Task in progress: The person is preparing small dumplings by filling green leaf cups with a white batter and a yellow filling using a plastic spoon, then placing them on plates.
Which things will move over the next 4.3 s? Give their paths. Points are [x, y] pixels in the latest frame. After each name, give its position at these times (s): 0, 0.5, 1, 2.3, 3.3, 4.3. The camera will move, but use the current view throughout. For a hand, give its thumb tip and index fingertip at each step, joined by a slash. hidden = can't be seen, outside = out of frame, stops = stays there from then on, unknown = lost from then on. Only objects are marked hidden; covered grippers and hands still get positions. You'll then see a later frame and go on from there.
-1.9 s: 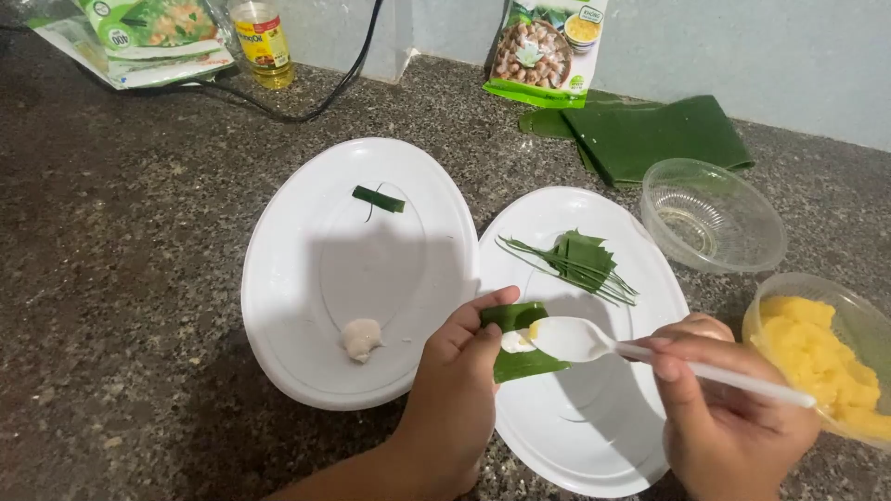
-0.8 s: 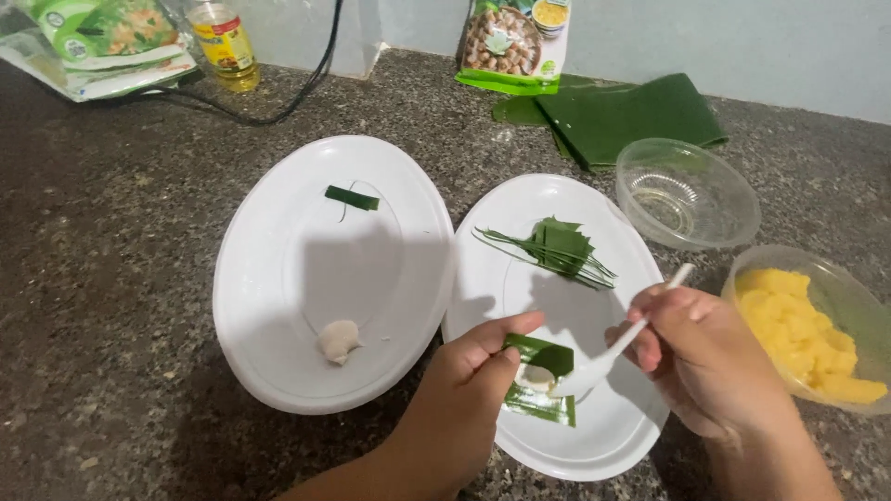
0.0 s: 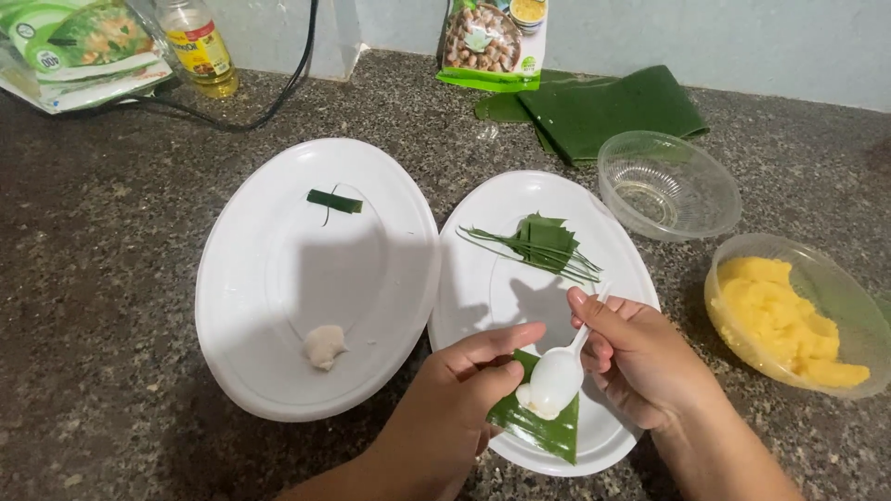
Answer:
white plastic spoon: [576, 342] [586, 339] [642, 302] [598, 319] [585, 325] hidden
small banana leaf wrapper with filling: [539, 411] [550, 412] [523, 340] [508, 327] [485, 301] [538, 351]
left hand: [516, 368]/[543, 328] [524, 375]/[541, 326] [484, 330]/[487, 285] [470, 326]/[471, 276] [449, 296]/[450, 264] [510, 335]/[526, 324]
right hand: [574, 293]/[579, 321] [582, 289]/[588, 316] [695, 256]/[671, 287] [661, 306]/[640, 305] [595, 303]/[607, 312] [566, 338]/[557, 323]

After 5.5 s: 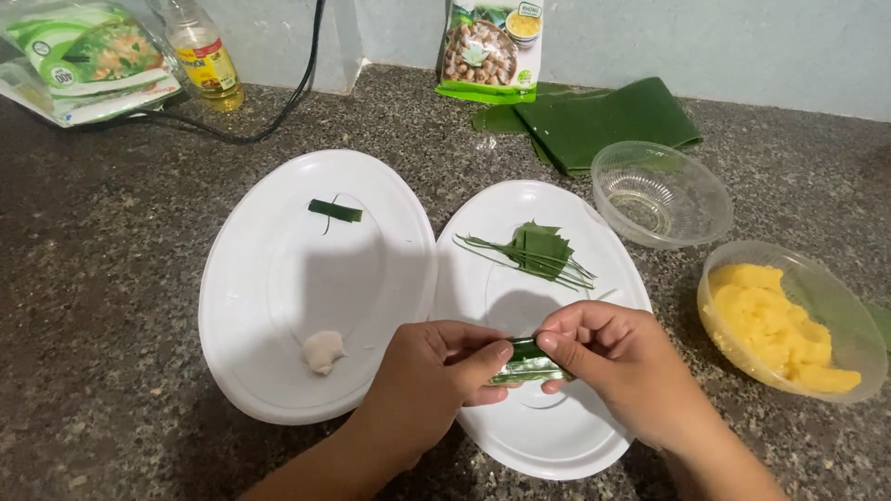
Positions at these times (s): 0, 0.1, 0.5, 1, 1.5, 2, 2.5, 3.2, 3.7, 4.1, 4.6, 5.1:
small banana leaf wrapper with filling: [526, 360] [524, 361] [523, 367] [524, 382] [514, 347] [512, 339] [519, 341] [518, 340] [513, 341] [520, 338] [535, 344] [505, 339]
left hand: [510, 347]/[517, 343] [510, 343]/[516, 343] [510, 349]/[515, 363] [518, 357]/[518, 372] [496, 326]/[497, 335] [503, 339]/[505, 321] [523, 362]/[525, 332] [515, 360]/[518, 327] [516, 363]/[514, 329] [520, 369]/[519, 332] [525, 404]/[516, 348] [508, 344]/[500, 344]
right hand: [542, 345]/[532, 343] [542, 346]/[534, 343] [538, 347]/[531, 350] [528, 358]/[523, 363] [552, 351]/[536, 317] [534, 357]/[531, 347] [541, 345]/[552, 350] [544, 341]/[548, 331] [537, 350]/[535, 328] [533, 352]/[534, 343] [559, 324]/[547, 338] [521, 366]/[517, 377]

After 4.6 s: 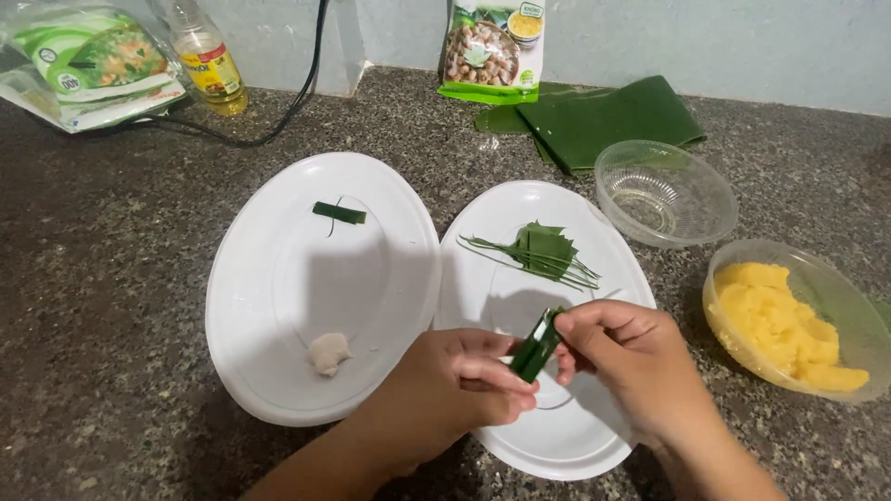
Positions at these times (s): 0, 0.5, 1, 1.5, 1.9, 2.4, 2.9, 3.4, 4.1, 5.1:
small banana leaf wrapper with filling: [537, 344] [507, 339] [481, 305] [466, 300] [470, 301] [479, 308] [493, 312] [479, 302] [480, 303] [513, 322]
thin banana leaf tying strip: hidden hidden hidden hidden hidden [571, 219] [577, 204] [575, 214] [547, 216] [486, 302]
left hand: [528, 404]/[518, 348] [510, 344]/[503, 344] [486, 310]/[487, 312] [467, 302]/[471, 302] [470, 305]/[472, 299] [477, 315]/[487, 309] [486, 319]/[498, 312] [476, 307]/[490, 307] [478, 310]/[490, 310] [502, 332]/[507, 337]
right hand: [561, 324]/[549, 338] [524, 366]/[520, 377] [535, 377]/[532, 370] [546, 277]/[544, 269] [552, 252]/[554, 256] [567, 218]/[568, 223] [581, 197]/[590, 213] [575, 222]/[584, 231] [557, 218]/[552, 226] [521, 336]/[527, 346]

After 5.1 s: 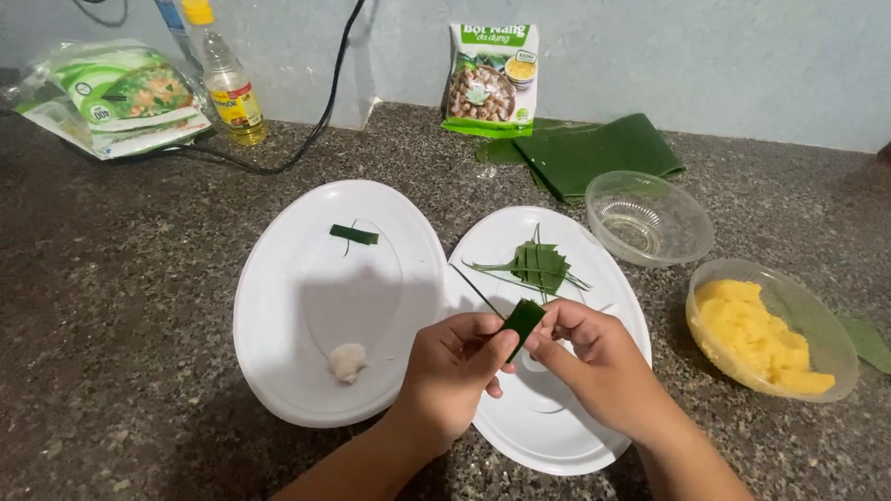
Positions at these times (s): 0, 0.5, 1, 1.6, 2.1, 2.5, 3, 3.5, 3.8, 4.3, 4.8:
small banana leaf wrapper with filling: [519, 327] [503, 312] [491, 302] [504, 314] [548, 394] [554, 401] [504, 318] [510, 345] [499, 340] [509, 331] [512, 326]
thin banana leaf tying strip: [496, 309] [494, 314] [493, 314] [506, 330] [538, 390] [543, 382] [492, 319] [508, 336] [510, 347] [514, 337] [507, 334]
left hand: [510, 336]/[514, 341] [497, 320]/[497, 325] [482, 310]/[487, 302] [494, 322]/[496, 322] [537, 391]/[540, 390] [542, 400]/[542, 399] [495, 324]/[493, 323] [505, 350]/[514, 339] [500, 349]/[510, 330] [501, 346]/[503, 325] [491, 338]/[498, 326]
right hand: [527, 339]/[532, 348] [537, 336]/[537, 346] [548, 331]/[543, 292] [553, 346]/[524, 340] [529, 353]/[525, 349] [543, 333]/[545, 328] [526, 353]/[532, 334] [520, 373]/[516, 362] [517, 363]/[525, 351] [523, 345]/[532, 345] [517, 349]/[519, 330]

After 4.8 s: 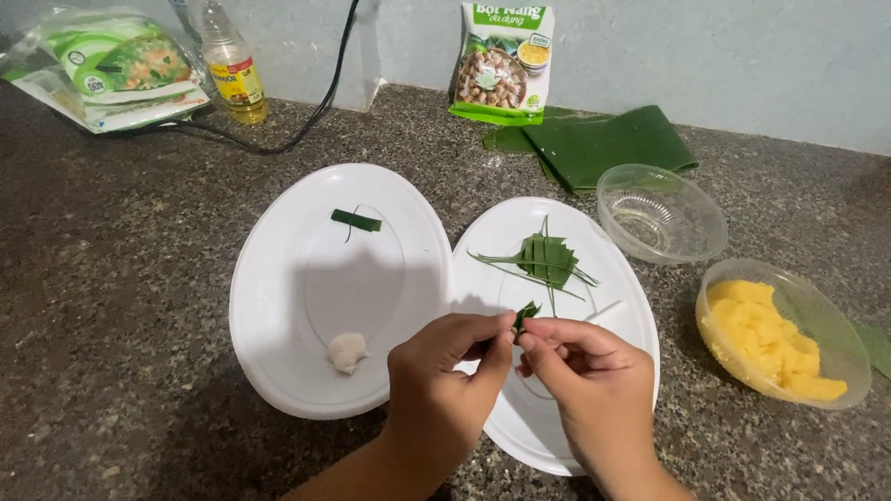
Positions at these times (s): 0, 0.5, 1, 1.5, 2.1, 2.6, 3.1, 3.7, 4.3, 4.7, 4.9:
left hand: [501, 334]/[509, 321] [502, 331]/[507, 313] [518, 339]/[522, 344] [520, 346]/[527, 332] [517, 334]/[516, 331] [520, 336]/[519, 330] [496, 318]/[500, 315] [488, 311]/[488, 309] [500, 325]/[499, 324] [504, 326]/[500, 304] [497, 317]/[479, 279]
right hand: [526, 345]/[529, 325] [525, 344]/[521, 332] [536, 343]/[534, 339] [536, 337]/[535, 339] [526, 341]/[523, 336] [529, 341]/[524, 333] [529, 344]/[521, 321] [541, 340]/[573, 298] [521, 344]/[526, 360] stops

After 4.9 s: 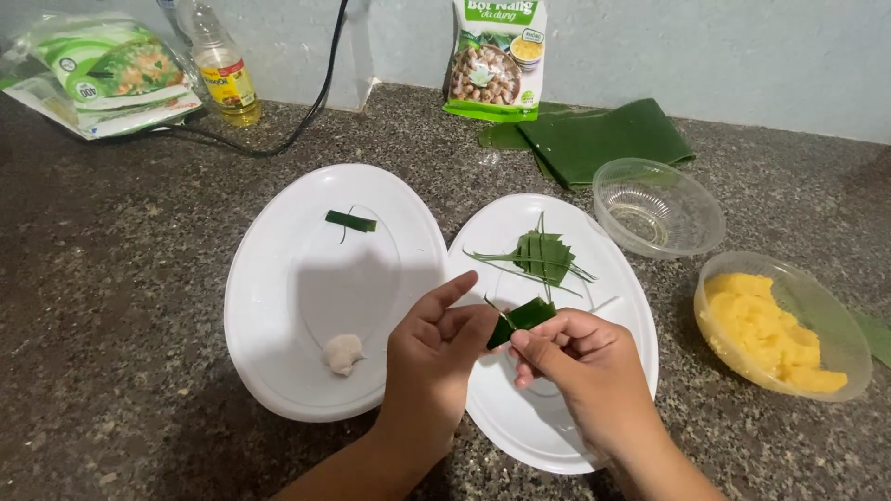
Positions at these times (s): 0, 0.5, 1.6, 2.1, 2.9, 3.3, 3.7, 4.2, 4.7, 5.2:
small banana leaf wrapper with filling: [519, 321] [523, 324] [514, 334] [510, 326] [495, 329] [497, 331] [515, 318] [511, 317] [511, 320] [520, 326]
thin banana leaf tying strip: [505, 319] [509, 324] [503, 327] [500, 326] [487, 333] [491, 338] [504, 323] [505, 318] [507, 323] [499, 314]
left hand: [489, 315]/[472, 277] [501, 323]/[506, 325] [494, 312]/[497, 313] [485, 308]/[494, 307] [468, 298]/[475, 309] [475, 310]/[476, 310] [495, 318]/[492, 298] [492, 320]/[489, 304] [492, 320]/[481, 304] [494, 319]/[472, 272]
right hand: [516, 337]/[524, 352] [523, 330]/[517, 327] [520, 334]/[514, 346] [515, 341]/[513, 312] [515, 379]/[499, 347] [497, 365]/[505, 348] [513, 348]/[509, 350] [525, 334]/[520, 345] [523, 336]/[516, 349] [519, 336]/[523, 356]

